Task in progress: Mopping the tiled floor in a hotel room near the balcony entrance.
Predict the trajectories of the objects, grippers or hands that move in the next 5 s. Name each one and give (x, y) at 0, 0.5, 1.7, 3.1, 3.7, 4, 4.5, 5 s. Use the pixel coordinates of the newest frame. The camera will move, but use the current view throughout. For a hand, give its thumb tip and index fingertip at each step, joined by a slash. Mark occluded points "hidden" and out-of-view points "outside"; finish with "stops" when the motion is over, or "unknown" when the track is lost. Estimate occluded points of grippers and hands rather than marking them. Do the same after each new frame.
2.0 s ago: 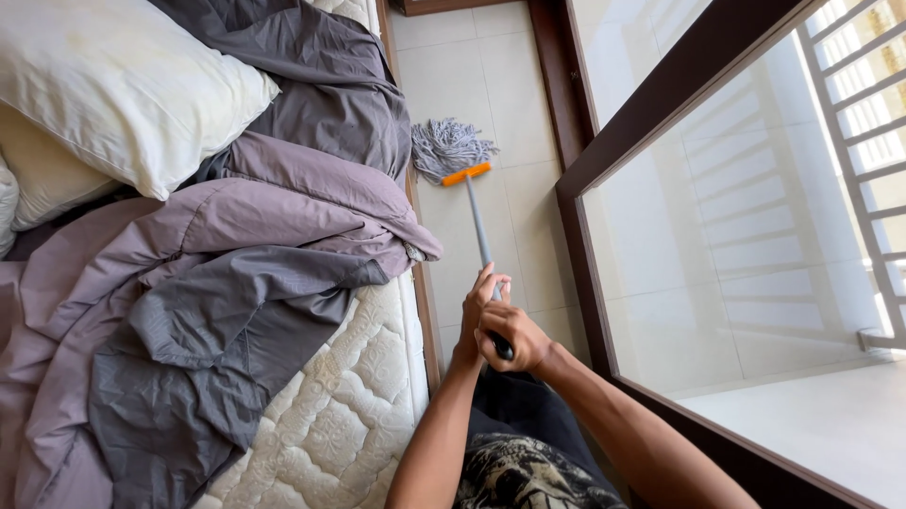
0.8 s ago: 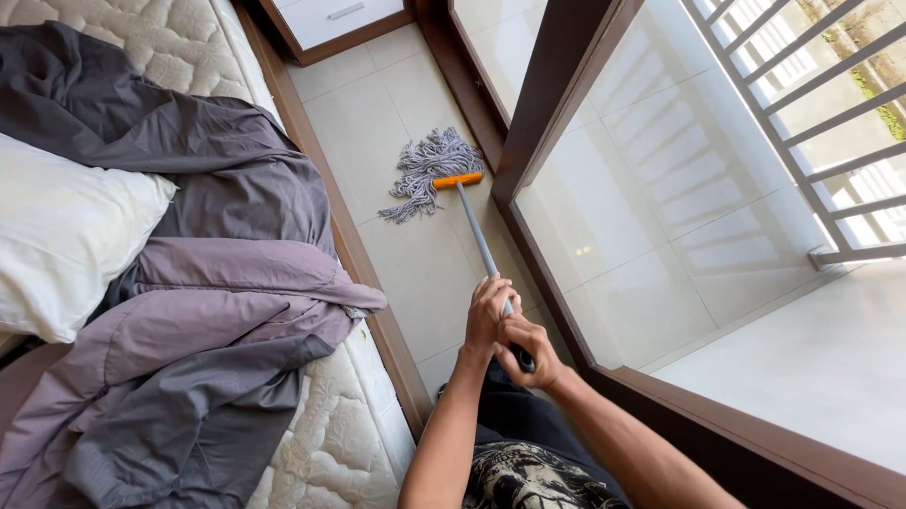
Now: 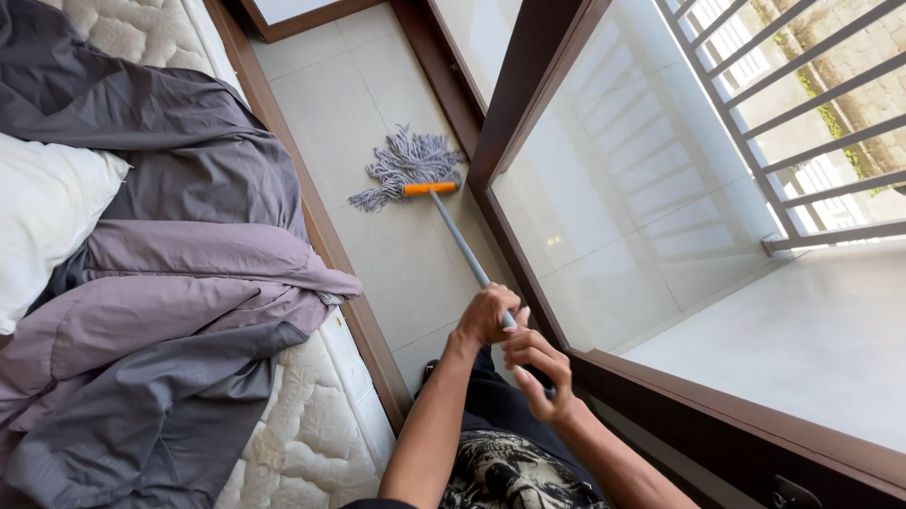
string mop with gray handle and orange clamp: (460, 240) (427, 263) (357, 311) (366, 297) (379, 228) (388, 168) (372, 123) (339, 172)
left hand: (523, 311)/(506, 316) (495, 328)/(482, 334) (448, 353)/(432, 367) (432, 347)/(413, 356) (440, 297)/(426, 302) (447, 241)/(439, 244) (434, 179)/(425, 187) (414, 223)/(405, 232)
right hand: (514, 370)/(510, 366) (490, 392)/(481, 375) (432, 420)/(423, 402) (379, 427)/(396, 430) (400, 358)/(408, 359) (426, 277)/(427, 274) (424, 207)/(417, 198) (406, 259)/(398, 253)

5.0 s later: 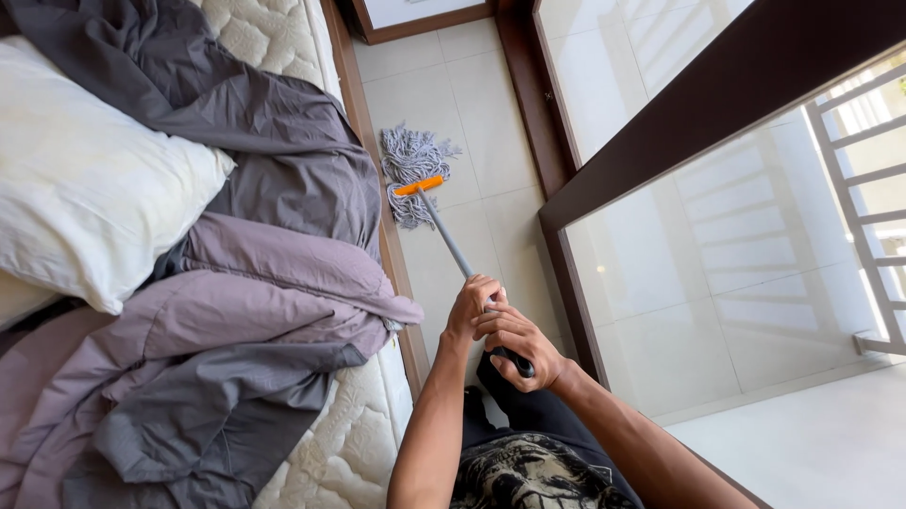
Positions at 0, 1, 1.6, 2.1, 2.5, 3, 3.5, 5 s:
string mop with gray handle and orange clamp: (446, 236) (420, 420) (462, 399) (438, 391) (435, 418) (439, 403) (465, 407) (573, 376)
left hand: (501, 292)/(490, 299) outside/(492, 492) (530, 476)/(512, 475) (503, 469)/(489, 471) (515, 508)/(485, 496) (495, 478)/(477, 479) (516, 486)/(497, 486) (613, 438)/(596, 442)
right hand: (499, 359)/(493, 352) outside outside outside outside outside outside outside

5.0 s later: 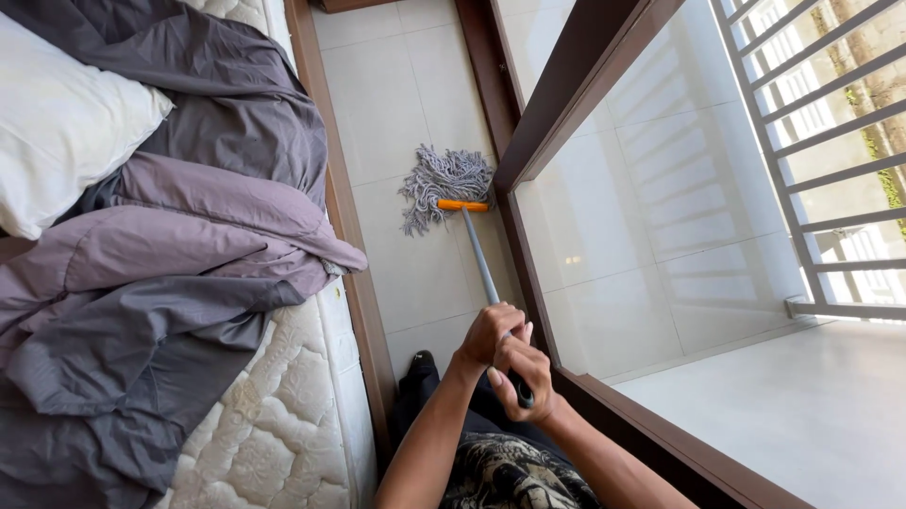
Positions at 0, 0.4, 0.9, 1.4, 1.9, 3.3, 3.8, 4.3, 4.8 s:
string mop with gray handle and orange clamp: (481, 259) (467, 259) (419, 273) (369, 283) (328, 314) (429, 296) (460, 277) (442, 300) (367, 307)
left hand: (526, 326)/(509, 331) (518, 338)/(505, 342) (475, 352)/(463, 357) (432, 362)/(423, 367) (404, 374)/(389, 386) (467, 370)/(452, 375) (499, 349)/(484, 354) (508, 367)/(492, 375) (437, 377)/(425, 384)
right hand: (492, 373)/(500, 377) (490, 380)/(494, 381) (444, 405)/(446, 402) (393, 422)/(393, 416) (359, 437)/(353, 430) (425, 422)/(427, 423) (466, 399)/(469, 402) (489, 421)/(490, 416) (398, 437)/(397, 430)

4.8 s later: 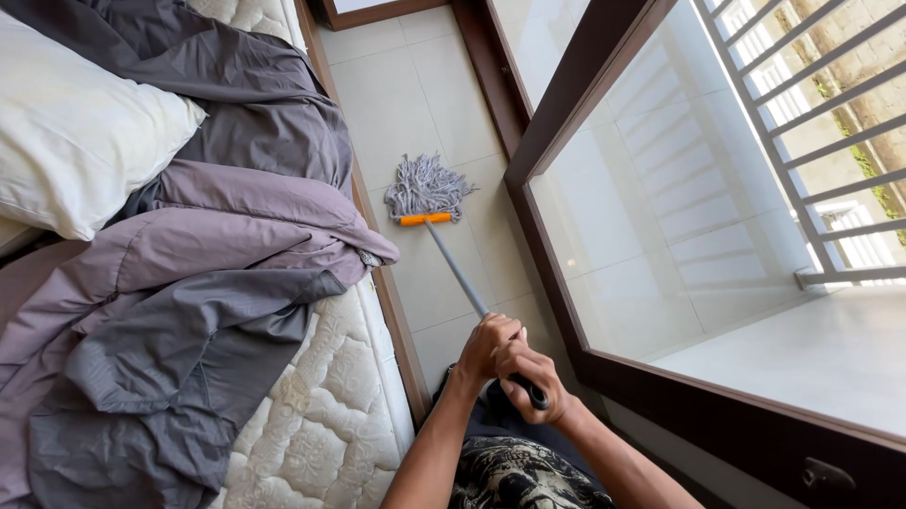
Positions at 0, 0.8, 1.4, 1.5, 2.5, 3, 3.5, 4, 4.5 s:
string mop with gray handle and orange clamp: (456, 269) (407, 284) (442, 304) (450, 296) (559, 355) (568, 339) (540, 295) (517, 291) (529, 342)
left hand: (523, 336)/(511, 343) (461, 355)/(448, 363) (487, 375)/(473, 380) (502, 364)/(487, 370) (586, 413)/(570, 419) (604, 404)/(590, 406) (581, 371)/(569, 375) (568, 357)/(552, 363) (594, 404)/(577, 408)
right hand: (509, 382)/(507, 377) (430, 418)/(432, 415) (452, 438)/(464, 443) (473, 422)/(478, 428) (567, 476)/(575, 486) (601, 460)/(600, 459) (578, 427)/(574, 423) (564, 412)/(558, 405) (588, 452)/(580, 448)

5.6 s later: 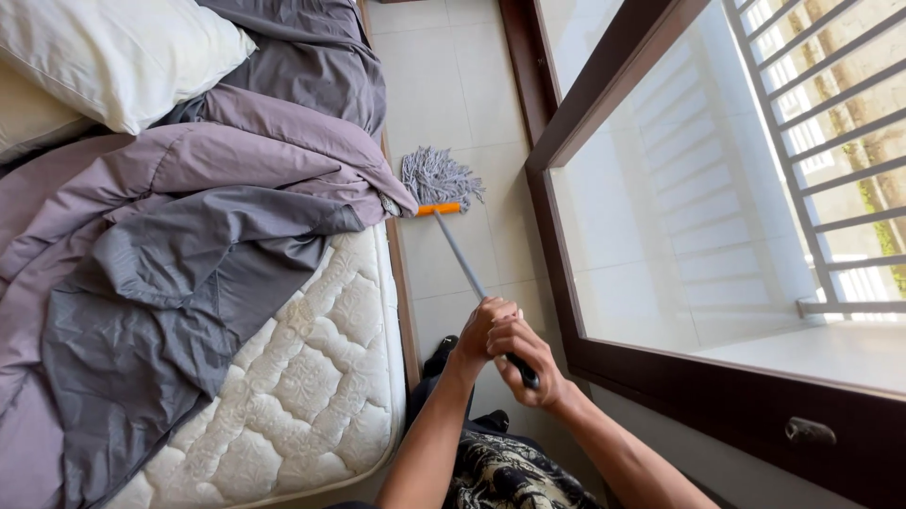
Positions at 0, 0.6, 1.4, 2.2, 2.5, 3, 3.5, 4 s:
string mop with gray handle and orange clamp: (460, 257) (440, 207) (486, 190) (497, 209) (504, 205) (535, 219) (569, 237) (583, 220)
left hand: (522, 317)/(504, 326) (485, 275)/(477, 280) (532, 264)/(515, 271) (529, 281)/(514, 286) (533, 295)/(521, 295) (579, 308)/(563, 310) (608, 305)/(593, 312) (613, 294)/(598, 299)
right hand: (504, 357)/(496, 350) (467, 322)/(463, 319) (502, 292)/(501, 292) (493, 306)/(493, 306) (503, 313)/(501, 311) (553, 334)/(552, 332) (595, 337)/(594, 334) (612, 326)/(609, 320)

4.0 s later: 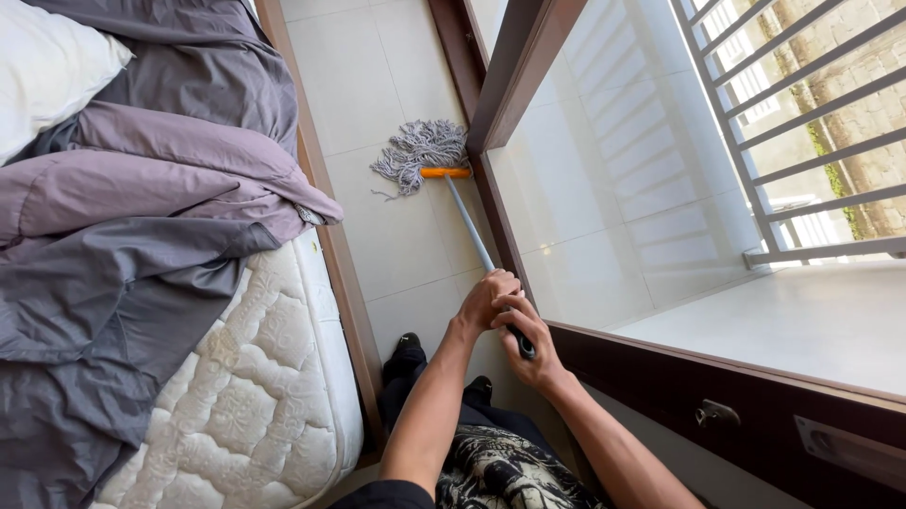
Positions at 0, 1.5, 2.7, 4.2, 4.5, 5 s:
string mop with gray handle and orange clamp: (470, 225) (383, 175) (391, 225) (353, 285) (317, 266) (366, 258)
left hand: (519, 292)/(506, 299) (454, 245)/(440, 256) (464, 288)/(449, 295) (423, 324)/(404, 335) (383, 308)/(371, 316) (416, 314)/(406, 321)
right hand: (502, 332)/(498, 327) (422, 278)/(419, 273) (435, 317)/(433, 312) (388, 378)/(394, 383) (326, 373)/(332, 373) (378, 359)/(393, 369)

